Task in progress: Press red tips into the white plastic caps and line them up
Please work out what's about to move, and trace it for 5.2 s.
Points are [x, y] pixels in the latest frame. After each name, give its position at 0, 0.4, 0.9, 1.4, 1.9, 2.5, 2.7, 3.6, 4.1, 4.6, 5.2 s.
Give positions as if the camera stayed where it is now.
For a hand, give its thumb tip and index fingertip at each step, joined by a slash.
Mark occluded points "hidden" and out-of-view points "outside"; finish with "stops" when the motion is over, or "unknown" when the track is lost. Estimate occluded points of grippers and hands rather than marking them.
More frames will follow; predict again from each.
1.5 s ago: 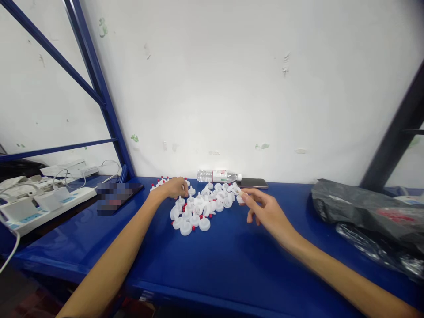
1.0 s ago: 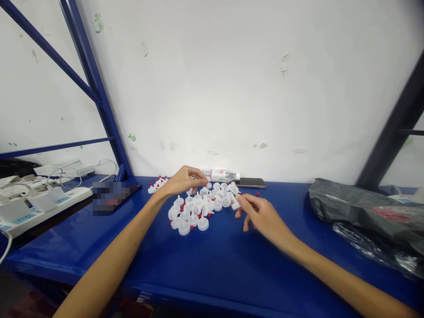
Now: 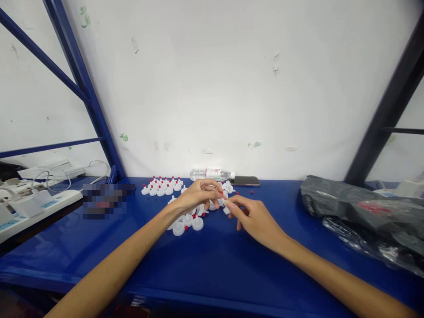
white plastic nozzle cap: [227, 209] [226, 208] [229, 204] [231, 204] [201, 178] [177, 185] [176, 186] hidden hidden hidden hidden
small red tip: [222, 194] [224, 195] [227, 195] [228, 194] [201, 171] [177, 179] hidden hidden hidden hidden hidden
left hand: [225, 197]/[222, 194] [226, 196]/[224, 194] [228, 193]/[225, 196] [234, 200]/[229, 196] [204, 177]/[201, 177] [177, 183]/[174, 185] [171, 190]/[171, 190] [183, 184]/[179, 185] [204, 223]/[199, 221] [224, 195]/[224, 197] [186, 230]/[188, 231]
right hand: [227, 203]/[225, 212] [227, 202]/[225, 208] [228, 201]/[227, 205] [226, 205]/[233, 206] [235, 196]/[233, 191] [236, 197]/[232, 192] [234, 198]/[231, 193] [233, 200]/[229, 197] [233, 201]/[229, 201] [227, 209]/[225, 200] [231, 204]/[229, 198]

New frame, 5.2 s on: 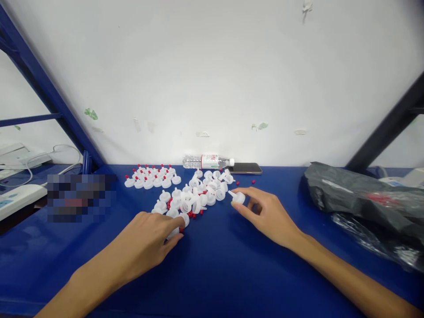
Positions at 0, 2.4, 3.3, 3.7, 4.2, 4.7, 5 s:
white plastic nozzle cap: [238, 199] [232, 203] [220, 171] [153, 146] [101, 195] [115, 195] [117, 193]
small red tip: [182, 230] [227, 206] [216, 162] [160, 139] hidden hidden hidden
left hand: [180, 234]/[183, 232] [225, 208]/[229, 207] [224, 164]/[222, 165] [170, 148]/[170, 147] [114, 189]/[115, 187] [122, 193]/[122, 191] [124, 192]/[124, 187]
right hand: [235, 203]/[231, 193] [225, 227]/[221, 212] [217, 175]/[227, 157] [229, 171]/[230, 156] [227, 176]/[225, 159] [221, 186]/[214, 172] [219, 189]/[210, 176]

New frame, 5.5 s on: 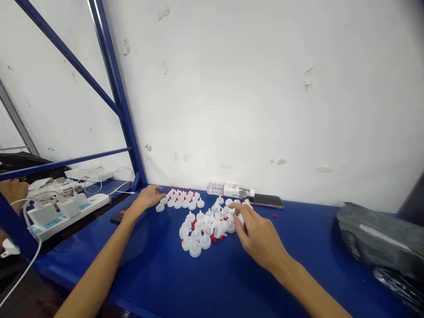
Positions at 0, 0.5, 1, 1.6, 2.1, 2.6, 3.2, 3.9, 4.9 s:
white plastic nozzle cap: [200, 203] [200, 203] [201, 204] [227, 211] [236, 211] [272, 206] [266, 207] hidden [232, 214]
small red tip: [275, 216] [275, 216] [275, 216] [275, 216] hidden hidden hidden hidden [229, 206]
left hand: [165, 196]/[162, 191] [182, 187]/[182, 189] [203, 200]/[204, 203] [225, 206]/[224, 208] [226, 203]/[227, 206] [217, 194]/[218, 200] [218, 197]/[220, 204] [235, 223]/[242, 217] [230, 209]/[230, 205]
right hand: [238, 219]/[229, 205] [237, 219]/[227, 209] [238, 219]/[228, 213] [231, 217]/[230, 205] [237, 213]/[236, 201] [270, 209]/[271, 204] [264, 211]/[261, 203] [232, 213]/[229, 209] [226, 218]/[232, 204]

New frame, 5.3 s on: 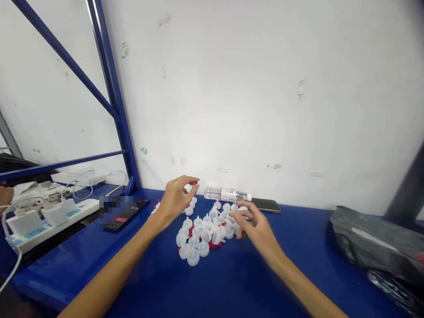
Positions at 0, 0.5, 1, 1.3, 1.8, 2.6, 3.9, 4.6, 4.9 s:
white plastic nozzle cap: [196, 188] [164, 219] [166, 214] stops
small red tip: [197, 183] hidden hidden hidden hidden [166, 208] stops
white plastic nozzle cap: hidden hidden hidden hidden [220, 238] [224, 236] [227, 218] stops
small red tip: hidden hidden hidden hidden hidden hidden [223, 225] [221, 216] [221, 215]
left hand: [199, 188]/[199, 184] [170, 214]/[169, 212] [174, 204]/[171, 198] [170, 207]/[167, 202] [210, 216]/[204, 222] [214, 248]/[216, 249] [230, 229]/[227, 225] [228, 219]/[224, 218] [226, 217]/[223, 217]
right hand: [233, 212]/[235, 205] [241, 207]/[239, 210] [241, 208]/[239, 211] [240, 208]/[237, 210] [222, 244]/[216, 238] [225, 243]/[225, 240] [234, 214]/[228, 208] [232, 215]/[228, 208] [231, 217]/[228, 209]

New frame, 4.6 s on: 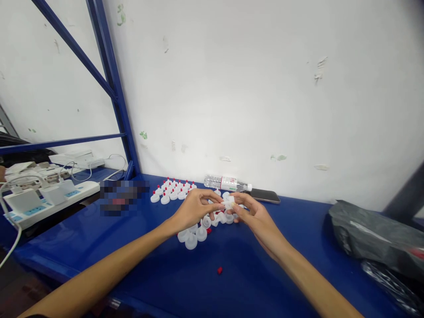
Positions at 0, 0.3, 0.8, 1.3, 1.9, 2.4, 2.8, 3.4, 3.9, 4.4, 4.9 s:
white plastic nozzle cap: [229, 203] [228, 204] [227, 204] [201, 183] [173, 203] stops
small red tip: [222, 203] [222, 202] [220, 198] [200, 176] hidden hidden hidden [174, 195] stops
white plastic nozzle cap: hidden hidden hidden hidden hidden hidden hidden [222, 217] [232, 213] [234, 210] [233, 208]
left hand: [228, 206]/[224, 206] [226, 204]/[224, 204] [226, 203]/[224, 197] [202, 180]/[202, 177] [174, 202]/[172, 203] [171, 200]/[171, 199] [172, 198]/[174, 196] [216, 214]/[212, 217] [234, 274]/[223, 270] [237, 253]/[222, 259] [213, 212]/[197, 226]
right hand: [233, 203]/[229, 196] [231, 205]/[229, 198] [231, 203]/[227, 200] [239, 195]/[234, 197] [242, 197]/[239, 197] [235, 202]/[232, 202] [234, 204]/[231, 205] [227, 225]/[220, 211] [230, 217]/[228, 208] [233, 212]/[231, 203] [232, 211]/[231, 203]

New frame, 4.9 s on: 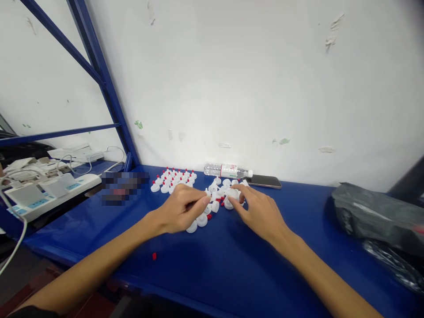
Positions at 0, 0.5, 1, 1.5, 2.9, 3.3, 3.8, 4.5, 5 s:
small red tip: [154, 256] [190, 225] [218, 200] [218, 199] hidden hidden hidden hidden hidden
white plastic nozzle cap: [233, 194] [229, 194] [231, 195] [229, 201] [181, 187] stops
white plastic nozzle cap: hidden hidden hidden hidden [229, 202] [229, 202] [229, 202] [230, 210] [225, 219]
left hand: [211, 198]/[195, 213] [158, 259]/[149, 266] [213, 205]/[212, 201] [216, 202]/[218, 197] [183, 183]/[182, 184] [182, 185]/[183, 186] [181, 185]/[183, 187] [206, 208]/[208, 213] [202, 214]/[208, 219]
right hand: [232, 198]/[230, 189] [229, 197]/[227, 187] [229, 197]/[232, 190] [227, 207]/[228, 198] [230, 202]/[222, 192] [231, 203]/[222, 193] [237, 198]/[227, 191] [230, 205]/[230, 205] [226, 213]/[226, 213]

